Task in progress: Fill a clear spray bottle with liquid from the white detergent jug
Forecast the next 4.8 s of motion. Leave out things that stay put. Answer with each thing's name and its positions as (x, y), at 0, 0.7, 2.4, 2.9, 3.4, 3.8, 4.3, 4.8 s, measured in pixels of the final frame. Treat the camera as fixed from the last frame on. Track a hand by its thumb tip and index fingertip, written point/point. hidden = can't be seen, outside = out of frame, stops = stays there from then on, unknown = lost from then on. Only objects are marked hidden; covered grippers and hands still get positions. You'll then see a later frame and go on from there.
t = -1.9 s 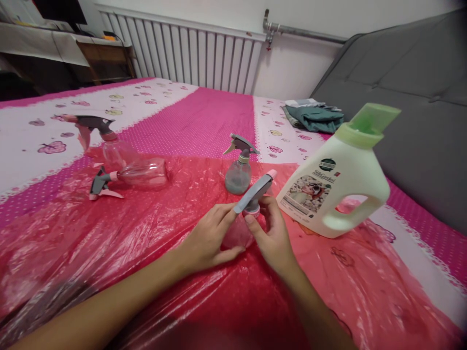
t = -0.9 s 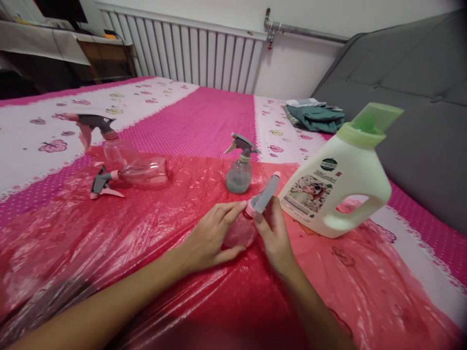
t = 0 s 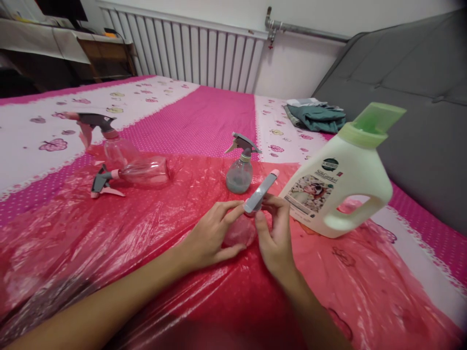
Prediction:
grey and pink trigger spray head: (260, 194) (261, 193) (267, 213) (271, 206) (268, 208) (266, 209) (264, 210) (255, 207)
right hand: (257, 212)/(259, 203) (287, 207)/(275, 192) (247, 214)/(249, 204) (251, 210)/(247, 198) unknown

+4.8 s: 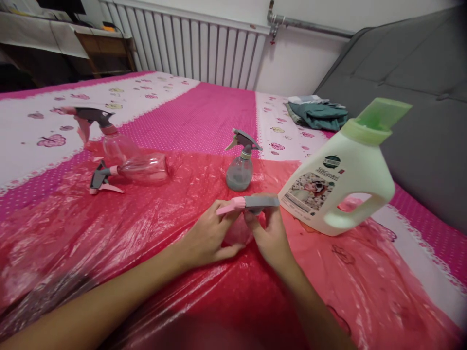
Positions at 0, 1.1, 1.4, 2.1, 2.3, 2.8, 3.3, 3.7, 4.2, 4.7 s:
grey and pink trigger spray head: (255, 204) (263, 206) (256, 202) (253, 202) (251, 198) (249, 196) (256, 192) stops
right hand: (245, 210)/(249, 204) (256, 210)/(246, 209) (249, 208)/(246, 204) (253, 211)/(248, 202) (243, 212)/(252, 201) (248, 214)/(247, 200) (254, 211)/(248, 201) (255, 209)/(246, 201) (248, 211)/(250, 199) (250, 210)/(251, 197)

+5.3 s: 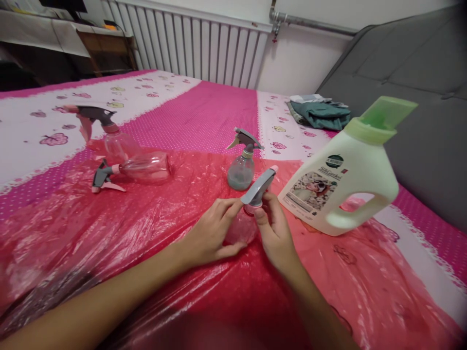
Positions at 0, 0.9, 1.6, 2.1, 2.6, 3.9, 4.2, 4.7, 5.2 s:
grey and pink trigger spray head: (258, 190) (260, 192) (259, 189) (259, 194) (261, 190) hidden (268, 201) (271, 203) (269, 198)
right hand: (254, 207)/(251, 200) (250, 208)/(249, 200) (257, 207)/(247, 198) (247, 208)/(250, 202) (269, 207)/(258, 200) unknown

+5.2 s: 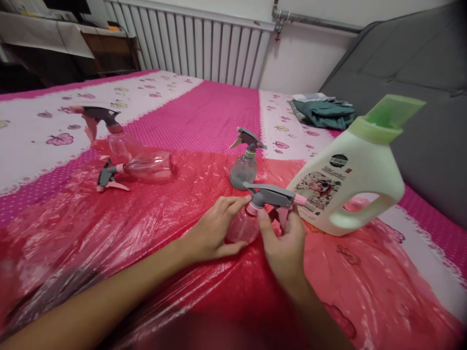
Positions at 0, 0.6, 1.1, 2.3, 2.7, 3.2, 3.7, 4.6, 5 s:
grey and pink trigger spray head: (271, 197) (272, 205) (276, 207) (274, 207) (272, 204) (268, 206) (265, 206) (259, 207) (260, 205)
right hand: (263, 209)/(263, 204) (251, 208)/(255, 204) (253, 212)/(256, 206) (254, 213)/(254, 198) (251, 208)/(252, 201) (263, 228)/(251, 203) unknown

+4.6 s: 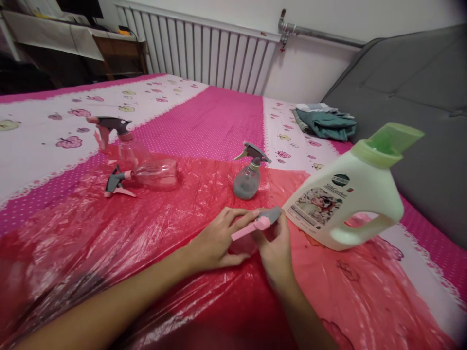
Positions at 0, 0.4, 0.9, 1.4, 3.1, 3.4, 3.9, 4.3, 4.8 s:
grey and pink trigger spray head: (265, 221) (266, 219) (263, 215) (263, 212) (265, 209) stops
right hand: (247, 222)/(259, 216) (260, 222)/(254, 215) (249, 220)/(260, 216) (262, 220)/(255, 216) (261, 221)/(257, 215) (249, 219)/(262, 217) (259, 220)/(256, 215) (249, 221)/(262, 214) (257, 220)/(258, 217)

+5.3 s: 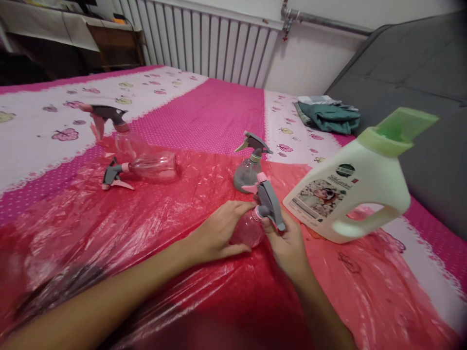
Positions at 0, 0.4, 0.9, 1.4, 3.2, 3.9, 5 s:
round clear pink spray bottle: (248, 229) (245, 229) (247, 228) (249, 228) (249, 235) (250, 237) (250, 239)
grey and pink trigger spray head: (268, 201) (269, 200) (267, 201) (274, 202) (274, 201) (277, 204) (274, 207)
left hand: (256, 252)/(259, 205) (258, 253)/(260, 205) (257, 252)/(258, 205) (253, 259)/(252, 203) (256, 270)/(258, 204) (255, 274)/(259, 213) (260, 275)/(260, 213)
right hand: (258, 215)/(252, 211) (249, 211)/(260, 213) (261, 212)/(254, 210) (263, 214)/(257, 211) (265, 219)/(261, 210) (270, 220)/(263, 217) (264, 222)/(253, 219)

